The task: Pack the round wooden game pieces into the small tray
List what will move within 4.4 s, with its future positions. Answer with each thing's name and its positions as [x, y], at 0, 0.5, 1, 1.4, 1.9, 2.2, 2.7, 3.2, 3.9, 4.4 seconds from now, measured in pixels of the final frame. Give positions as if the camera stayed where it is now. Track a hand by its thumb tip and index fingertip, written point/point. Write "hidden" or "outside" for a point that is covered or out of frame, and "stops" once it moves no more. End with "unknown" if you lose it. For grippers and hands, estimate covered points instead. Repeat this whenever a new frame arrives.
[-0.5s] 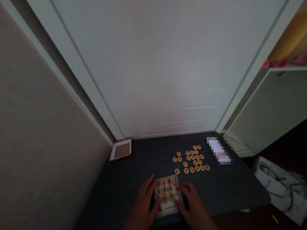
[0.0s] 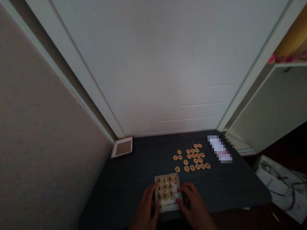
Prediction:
round wooden game piece: [197, 150] [197, 150] [197, 150] [197, 150] [198, 150] [199, 149] [200, 148] [204, 148] [183, 158] [176, 169]
left hand: [157, 203]/[157, 184] [157, 197]/[157, 181] [156, 190]/[155, 175] [158, 178]/[158, 169] [158, 176]/[158, 174] [157, 175]/[158, 174] [157, 175]/[158, 174] [157, 174]/[158, 174] [171, 162]/[172, 160] [176, 168]/[177, 166]
right hand: [181, 200]/[177, 192] [178, 196]/[175, 190] [180, 192]/[176, 188] [199, 170]/[195, 167] [200, 153]/[193, 150] [204, 153]/[197, 151] [205, 150]/[199, 150] [205, 151]/[203, 152] [184, 163]/[182, 156] [178, 175]/[175, 168]

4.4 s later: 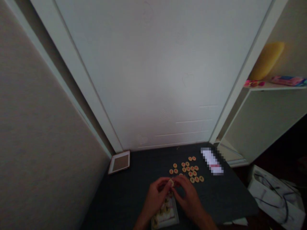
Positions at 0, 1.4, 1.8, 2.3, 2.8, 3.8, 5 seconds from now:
round wooden game piece: [172, 183] [176, 187] [175, 188] [174, 200] [163, 216] hidden [161, 221]
left hand: [172, 182]/[174, 180] [178, 190]/[179, 182] [177, 193]/[177, 185] [155, 204]/[156, 198] [154, 217]/[154, 201] [159, 219]/[156, 198] [154, 194]/[155, 191]
right hand: [174, 190]/[171, 182] [180, 189]/[178, 181] [177, 190]/[176, 186] [174, 201]/[173, 198] [165, 219]/[162, 218] [174, 211]/[169, 209] [176, 199]/[173, 201]

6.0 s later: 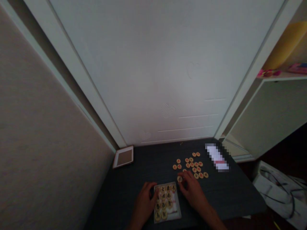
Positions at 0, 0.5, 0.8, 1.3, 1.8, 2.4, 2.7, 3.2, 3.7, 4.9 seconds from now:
round wooden game piece: [180, 179] [176, 185] [174, 185] [174, 185] [173, 187] [171, 191] [174, 195] [174, 192] [174, 194] [174, 190]
left hand: [157, 189]/[158, 185] [173, 183]/[173, 181] [175, 185]/[175, 183] [176, 188]/[178, 183] [175, 187]/[177, 183] [174, 193]/[175, 190] [174, 196]/[175, 197] [173, 195]/[175, 194] [174, 199]/[176, 193] [159, 206]/[154, 191]
right hand: [181, 183]/[177, 176] [176, 187]/[173, 184] [176, 186]/[174, 182] [176, 186]/[174, 186] [176, 187]/[174, 185] [180, 194]/[179, 191] [180, 196]/[178, 189] [178, 198]/[176, 190] [178, 198]/[176, 190] [181, 206]/[172, 196]

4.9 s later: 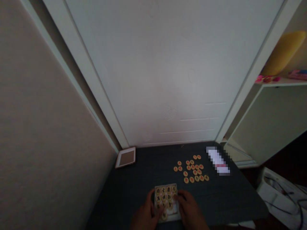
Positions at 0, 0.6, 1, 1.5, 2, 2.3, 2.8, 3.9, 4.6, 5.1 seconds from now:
round wooden game piece: [197, 179] [197, 179] [197, 179] [197, 179] [197, 179] [197, 179] [197, 179] [201, 193] [175, 164] [169, 155]
left hand: [160, 206]/[155, 191] [160, 200]/[156, 185] [157, 195]/[155, 185] [158, 190]/[155, 181] [165, 197]/[160, 181] [165, 195]/[159, 180] [165, 199]/[159, 181] [156, 198]/[153, 192] [167, 163]/[168, 163] [170, 156]/[170, 154]
right hand: [182, 207]/[173, 196] [181, 199]/[176, 194] [198, 191]/[195, 185] [199, 188]/[197, 178] [200, 189]/[197, 179] [200, 189]/[197, 180] [201, 187]/[197, 179] [199, 195]/[198, 190] [176, 164]/[173, 161] [171, 156]/[168, 154]

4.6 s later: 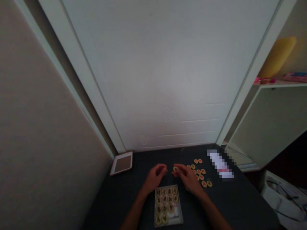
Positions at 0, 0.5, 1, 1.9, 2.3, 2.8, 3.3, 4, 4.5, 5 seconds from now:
round wooden game piece: [175, 169] [169, 160] [170, 162] [172, 163] [172, 163] [172, 163] [172, 162] [172, 163] [173, 163] [174, 168]
left hand: [167, 169]/[167, 168] [169, 161]/[169, 159] [170, 163]/[171, 160] [172, 165]/[172, 161] [172, 165]/[173, 162] [172, 165]/[173, 161] [172, 164]/[173, 161] [172, 165]/[173, 161] [173, 165]/[173, 162] [174, 171]/[175, 167]
right hand: [177, 170]/[174, 166] [171, 161]/[168, 158] [171, 162]/[170, 161] [172, 162]/[172, 163] [173, 162]/[173, 164] [172, 163]/[173, 163] [173, 161]/[173, 163] [173, 162]/[173, 163] [173, 162]/[173, 163] [174, 168]/[175, 168]

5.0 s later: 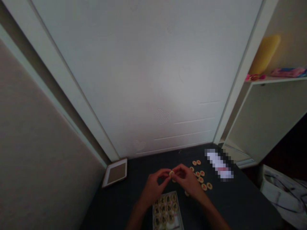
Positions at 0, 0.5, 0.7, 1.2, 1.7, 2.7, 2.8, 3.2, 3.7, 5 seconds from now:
round wooden game piece: [171, 174] [176, 189] [176, 195] [178, 202] [178, 202] [177, 198] [177, 198] [177, 201] [176, 220] [172, 229]
left hand: [172, 177]/[173, 172] [176, 195]/[176, 185] [176, 201]/[177, 193] [178, 208]/[179, 198] [178, 207]/[180, 198] [177, 197]/[178, 195] [176, 197]/[178, 194] [176, 199]/[178, 197] [161, 229]/[164, 222] outside/[164, 223]
right hand: [171, 174]/[172, 174] [177, 194]/[177, 188] [177, 197]/[178, 195] [177, 204]/[179, 201] [179, 205]/[180, 201] [178, 202]/[177, 197] [177, 203]/[177, 196] [178, 201]/[178, 200] [178, 222]/[178, 222] [179, 222]/[172, 221]

